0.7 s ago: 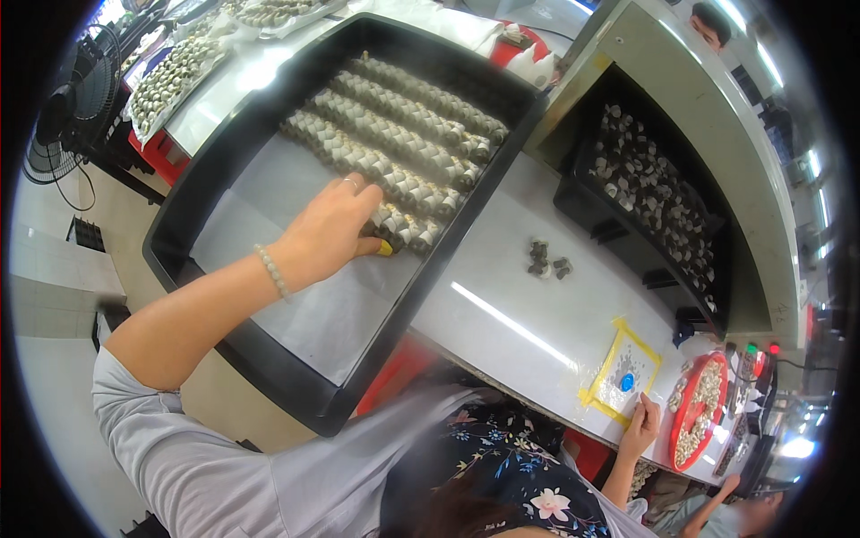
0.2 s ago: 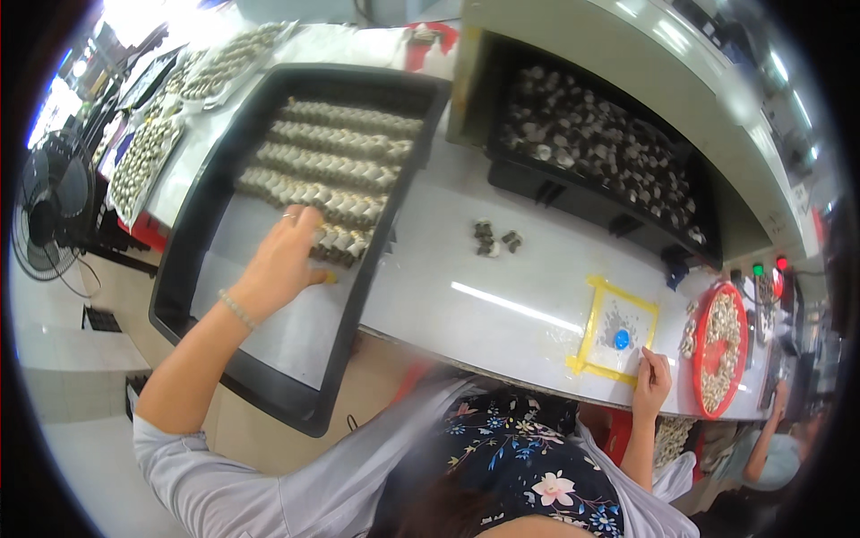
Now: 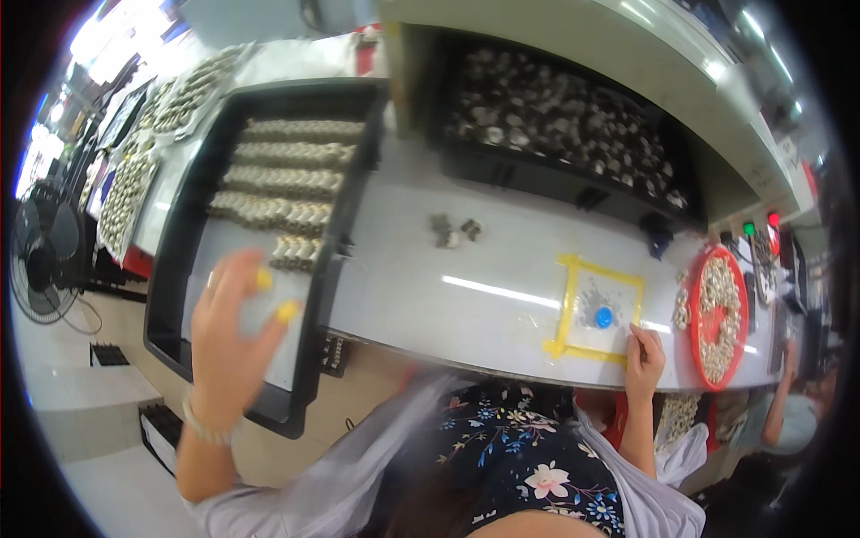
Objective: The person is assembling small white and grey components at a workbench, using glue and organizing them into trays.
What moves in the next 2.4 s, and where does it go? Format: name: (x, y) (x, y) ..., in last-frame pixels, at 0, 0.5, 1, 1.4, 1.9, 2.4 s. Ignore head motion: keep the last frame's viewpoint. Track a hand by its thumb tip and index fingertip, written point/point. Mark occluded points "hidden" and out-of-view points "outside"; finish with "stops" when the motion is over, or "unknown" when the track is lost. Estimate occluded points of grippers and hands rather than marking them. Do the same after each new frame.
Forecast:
handful of loose grey and white components: hidden hidden hidden hidden (555, 138) (576, 151)
left hand: (292, 316)/(265, 278) (462, 249)/(455, 206) (465, 276)/(472, 247) (518, 133)/(509, 107) (524, 128)/(492, 110) (576, 170)/(548, 121)
right hand: (635, 340)/(634, 327) (665, 341)/(673, 325) (710, 277)/(723, 273) (706, 279)/(718, 256) (597, 163)/(612, 141) (578, 153)/(596, 141)

